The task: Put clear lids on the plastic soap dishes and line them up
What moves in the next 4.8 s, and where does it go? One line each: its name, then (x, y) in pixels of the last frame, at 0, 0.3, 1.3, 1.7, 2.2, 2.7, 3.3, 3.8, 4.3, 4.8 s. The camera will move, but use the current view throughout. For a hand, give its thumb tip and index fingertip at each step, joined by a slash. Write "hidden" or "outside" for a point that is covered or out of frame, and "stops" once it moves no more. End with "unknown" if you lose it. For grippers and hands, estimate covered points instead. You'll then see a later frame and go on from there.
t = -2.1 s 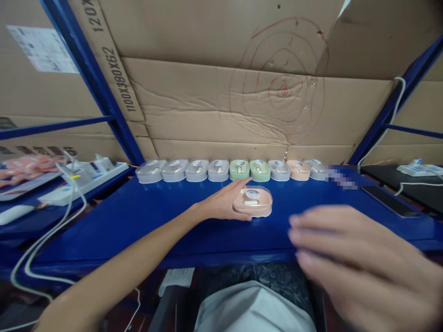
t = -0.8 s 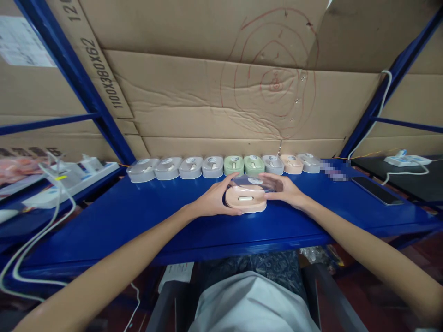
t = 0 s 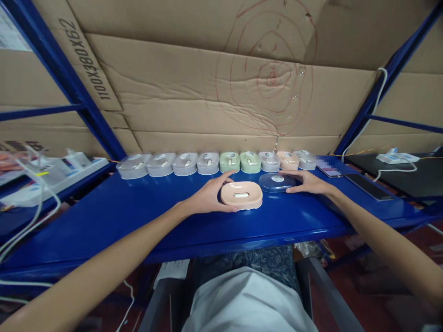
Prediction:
pink slotted soap dish tray: (242, 195) (242, 194) (242, 194) (242, 193) (242, 193) (245, 178) (252, 168) (244, 187) (242, 190) (242, 193)
right hand: (288, 192)/(278, 173) (286, 193)/(276, 173) (247, 211)/(241, 182) (247, 209)/(242, 184) (247, 207)/(244, 186) (254, 183)/(252, 173) (264, 167)/(253, 166) (248, 194)/(249, 178) (246, 203)/(246, 182) (246, 208)/(244, 185)

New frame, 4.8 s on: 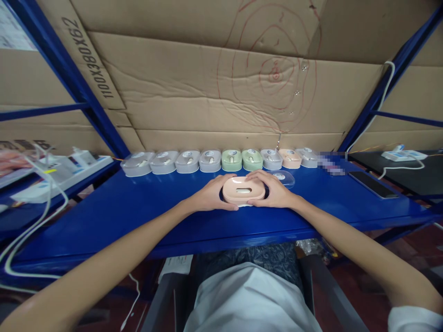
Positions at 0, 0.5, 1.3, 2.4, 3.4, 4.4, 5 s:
clear lid with round sticker: (282, 178) (282, 178) (282, 178) (269, 178) (248, 184) (246, 185) (244, 185)
right hand: (248, 205)/(245, 182) (250, 205)/(244, 182) (251, 205)/(244, 185) (266, 189)/(259, 172) (246, 200)/(242, 180) (246, 202)/(238, 183) (248, 205)/(237, 183)

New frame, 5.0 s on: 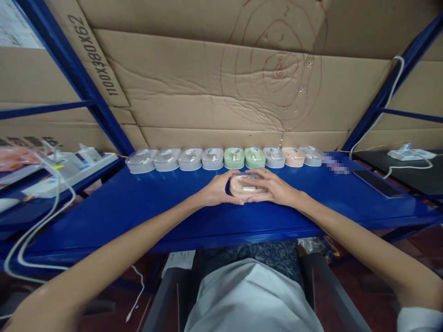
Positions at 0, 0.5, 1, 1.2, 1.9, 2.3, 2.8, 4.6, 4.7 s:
clear lid with round sticker: (247, 183) (247, 184) (245, 185) (245, 185) (247, 184) (246, 184) (237, 183) (130, 175) (133, 171)
pink slotted soap dish tray: (246, 188) (247, 189) (245, 189) (245, 190) (247, 189) (246, 188) (237, 187) (131, 180) (135, 176)
left hand: (245, 204)/(244, 173) (245, 205)/(247, 172) (243, 206)/(248, 172) (244, 203)/(247, 172) (244, 202)/(245, 173) (242, 204)/(246, 174) (229, 204)/(238, 179) (141, 183)/(131, 164) (149, 181)/(140, 161)
right hand: (250, 202)/(240, 181) (251, 202)/(240, 181) (249, 205)/(238, 180) (249, 204)/(238, 179) (249, 201)/(242, 174) (249, 202)/(244, 173) (248, 202)/(249, 165) (263, 183)/(261, 160) (277, 174)/(278, 149)

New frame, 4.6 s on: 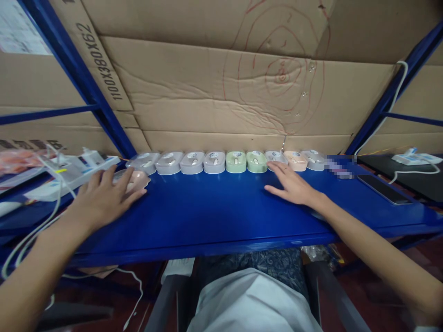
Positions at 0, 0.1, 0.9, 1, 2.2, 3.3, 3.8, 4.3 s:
clear lid with round sticker: (132, 179) (135, 175) (121, 185) (121, 185) (121, 185) (128, 183) (150, 184) (252, 167)
pink slotted soap dish tray: (133, 184) (136, 180) (121, 190) (121, 190) (121, 190) (128, 189) (150, 189) (252, 173)
clear lid with round sticker: (315, 158) (315, 158) (317, 161) (318, 163) (243, 187) (245, 187) (242, 193) (242, 195)
grey slotted soap dish tray: (315, 161) (315, 161) (317, 165) (318, 167) (243, 192) (245, 192) (242, 197) (242, 198)
left hand: (142, 187)/(133, 168) (151, 185)/(142, 165) (233, 195)/(237, 181) (232, 195)/(236, 182) (246, 206)/(246, 176) (139, 186)/(142, 177) (158, 192)/(145, 177) (239, 186)/(255, 156)
right hand: (266, 188)/(264, 164) (280, 178)/(280, 153) (311, 174)/(316, 162) (313, 175)/(318, 164) (245, 210)/(238, 177) (249, 208)/(243, 179) (248, 216)/(238, 179) (258, 185)/(252, 151)

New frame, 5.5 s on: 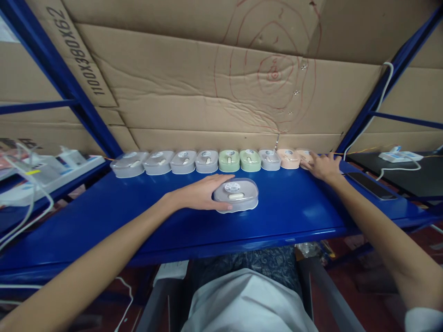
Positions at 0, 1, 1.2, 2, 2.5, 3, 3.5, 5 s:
clear lid with round sticker: (236, 191) (237, 190) (240, 188) (244, 177) (242, 176) (240, 180) (160, 186) (178, 189)
left hand: (233, 209)/(238, 176) (234, 214)/(237, 175) (236, 211)/(237, 173) (238, 208)/(234, 167) (237, 191)/(235, 158) (237, 197)/(240, 165) (165, 197)/(164, 166) (238, 211)/(245, 175)
right hand: (302, 161)/(312, 154) (288, 161)/(290, 145) (247, 199)/(237, 173) (246, 185)/(242, 171) (245, 192)/(242, 164) (240, 202)/(238, 162) (240, 212)/(231, 180) (242, 205)/(236, 187)

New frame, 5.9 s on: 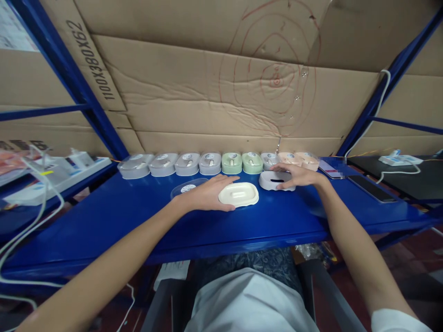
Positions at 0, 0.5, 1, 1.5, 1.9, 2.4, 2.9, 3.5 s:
grey slotted soap dish tray: (277, 181) (272, 181) (272, 181) (267, 170) (247, 182) (245, 186) (243, 188) (242, 189)
left hand: (235, 210)/(240, 179) (234, 211)/(238, 180) (225, 210)/(229, 182) (229, 207)/(231, 187) (234, 208)/(235, 168) (237, 200)/(241, 177) (235, 203)/(239, 183) (235, 205)/(239, 182)
right hand: (276, 189)/(269, 172) (274, 194)/(264, 168) (276, 192)/(267, 169) (269, 181)/(265, 161) (249, 192)/(245, 178) (246, 200)/(243, 175) (245, 204)/(241, 177) (245, 205)/(240, 178)

